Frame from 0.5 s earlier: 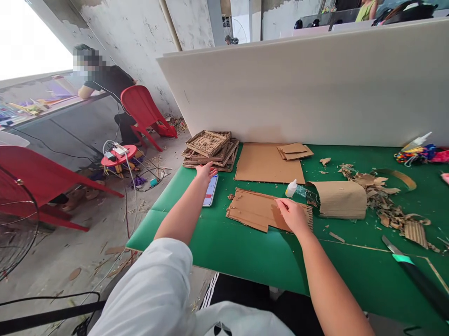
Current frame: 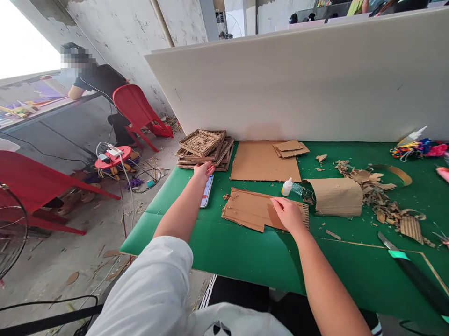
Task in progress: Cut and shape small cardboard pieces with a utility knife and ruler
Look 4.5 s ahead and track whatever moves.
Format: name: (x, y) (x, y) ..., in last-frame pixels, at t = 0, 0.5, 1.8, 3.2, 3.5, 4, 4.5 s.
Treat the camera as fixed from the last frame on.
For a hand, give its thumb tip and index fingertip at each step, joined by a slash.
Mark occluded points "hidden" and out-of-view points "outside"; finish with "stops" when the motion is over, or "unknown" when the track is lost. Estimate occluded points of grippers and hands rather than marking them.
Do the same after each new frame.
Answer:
right hand: (273, 200)/(269, 202) (274, 201)/(269, 202) (267, 202)/(266, 209) (264, 206)/(266, 216) (263, 206)/(264, 216) (264, 206)/(267, 215) (287, 190)/(298, 181)

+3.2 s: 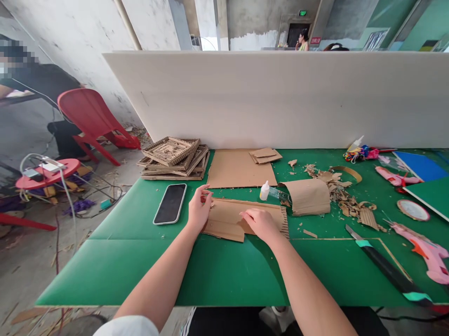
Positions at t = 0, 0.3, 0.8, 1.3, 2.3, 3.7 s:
small white glue bottle: (265, 191) (265, 191) (265, 191) (264, 190) (290, 192) (339, 180)
long notched cardboard piece: (239, 218) (239, 218) (239, 218) (240, 219) (245, 217) (235, 178)
curved cardboard sheet: (308, 197) (308, 197) (308, 197) (308, 197) (314, 196) (354, 182)
left hand: (211, 194)/(209, 186) (211, 194)/(209, 187) (208, 194)/(207, 186) (215, 199)/(216, 193) (223, 201)/(218, 202) (215, 193)/(214, 199)
right hand: (242, 212)/(245, 224) (241, 213)/(243, 224) (243, 213)/(246, 223) (264, 193)/(274, 184) (286, 196)/(289, 189) (333, 183)/(337, 184)

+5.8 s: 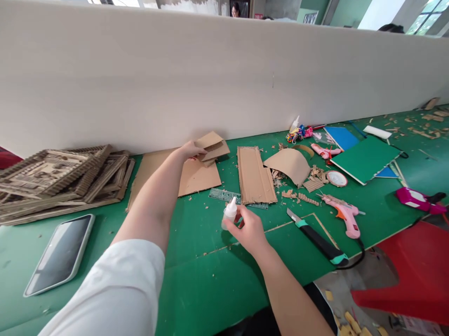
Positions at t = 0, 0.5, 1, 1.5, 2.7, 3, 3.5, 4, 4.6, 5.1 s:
small white glue bottle: (229, 213) (230, 217) (229, 215) (232, 212) (233, 211) (234, 212) (233, 213) (233, 212) (233, 212) (247, 205)
large flat cardboard sheet: (179, 174) (179, 174) (176, 172) (169, 167) (63, 144) (99, 168) (65, 180) (138, 176) (129, 133) (168, 171)
right hand: (227, 220)/(228, 211) (229, 223)/(228, 211) (229, 221)/(227, 210) (230, 220)/(230, 209) (230, 219)/(232, 207) (230, 220)/(232, 209) (229, 220)/(231, 209) (228, 221)/(230, 210) (230, 219)/(232, 209) (243, 211)/(247, 207)

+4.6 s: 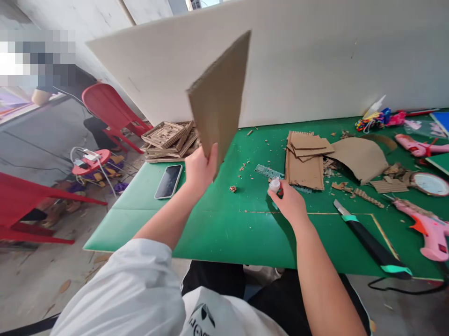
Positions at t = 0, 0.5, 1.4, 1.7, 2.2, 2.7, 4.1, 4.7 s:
small white glue bottle: (274, 186) (289, 183) (306, 190) (308, 190) (322, 189) (276, 208) (368, 203) (389, 206)
large flat cardboard sheet: (220, 101) (240, 129) (219, 131) (227, 128) (236, 122) (210, 111) (219, 125) (211, 113)
clear plastic ruler: (274, 174) (276, 176) (280, 177) (283, 175) (288, 180) (271, 184) (311, 170) (327, 175)
left hand: (215, 149)/(215, 158) (235, 174)/(231, 162) (224, 162)/(220, 159) (234, 162)/(230, 159) (240, 153)/(237, 151) (221, 146)/(217, 146) (212, 161)/(206, 149) (215, 162)/(212, 166)
right hand: (271, 191)/(273, 184) (285, 187)/(289, 185) (305, 195)/(308, 189) (303, 193)/(304, 189) (301, 190)/(308, 191) (278, 205)/(275, 208) (331, 192)/(346, 196) (344, 194)/(362, 198)

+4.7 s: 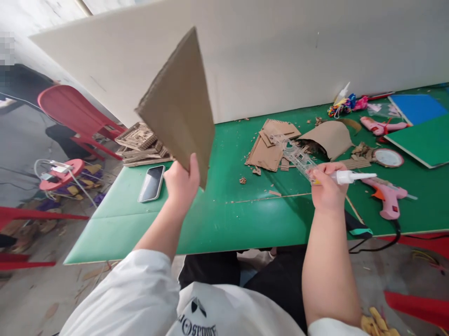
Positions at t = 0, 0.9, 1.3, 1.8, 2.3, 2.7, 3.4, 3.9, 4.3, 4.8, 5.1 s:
small white glue bottle: (347, 177) (352, 181) (315, 183) (251, 207) (272, 195) (264, 189) (282, 180) (302, 173) (298, 174) stops
large flat cardboard sheet: (182, 107) (211, 148) (130, 132) (128, 136) (169, 115) (209, 135) (209, 162) (213, 158) (208, 162) (208, 164) (208, 165)
clear plastic ruler: (295, 156) (300, 161) (273, 169) (239, 182) (254, 173) (242, 176) (266, 163) (288, 159) stops
left hand: (193, 156)/(191, 162) (225, 186)/(226, 192) (171, 179)/(169, 176) (162, 176)/(159, 174) (178, 166)/(176, 167) (189, 177)/(190, 164) (183, 192)/(187, 178) (211, 180)/(217, 165) (207, 183)/(212, 167) (211, 188)/(214, 172) (224, 187)/(223, 174)
right hand: (312, 172)/(327, 174) (316, 175)/(332, 176) (287, 182)/(298, 183) (254, 207)/(252, 209) (269, 194)/(268, 194) (257, 191)/(261, 190) (269, 178)/(274, 180) (292, 174)/(298, 174) (289, 176)/(294, 175) stops

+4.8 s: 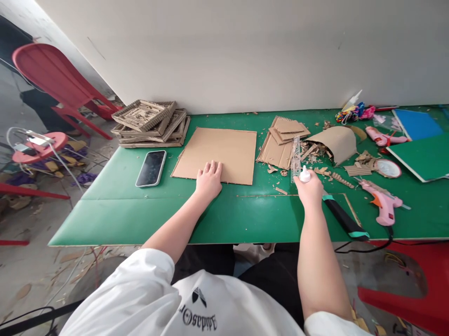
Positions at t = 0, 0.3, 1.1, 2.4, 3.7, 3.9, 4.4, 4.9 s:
small white glue bottle: (304, 175) (304, 174) (303, 177) (315, 168) (325, 167) (312, 165) (339, 171) (297, 163)
large flat cardboard sheet: (217, 155) (218, 156) (217, 160) (213, 159) (221, 133) (220, 132) (224, 131) (220, 130)
clear plastic ruler: (296, 160) (295, 159) (299, 160) (280, 141) (293, 142) (279, 148) (311, 147) (287, 148)
left hand: (216, 179)/(220, 163) (230, 181)/(229, 167) (250, 218)/(258, 199) (227, 187)/(230, 170) (225, 152)/(218, 144) (227, 150)/(219, 143) (242, 147)/(240, 138) (272, 139)/(271, 138)
right hand: (295, 178)/(300, 176) (295, 178)/(299, 175) (296, 176)/(298, 178) (296, 163)/(304, 168) (304, 160)/(313, 164) (291, 162)/(301, 165) (318, 158)/(326, 165) (281, 163)/(289, 165)

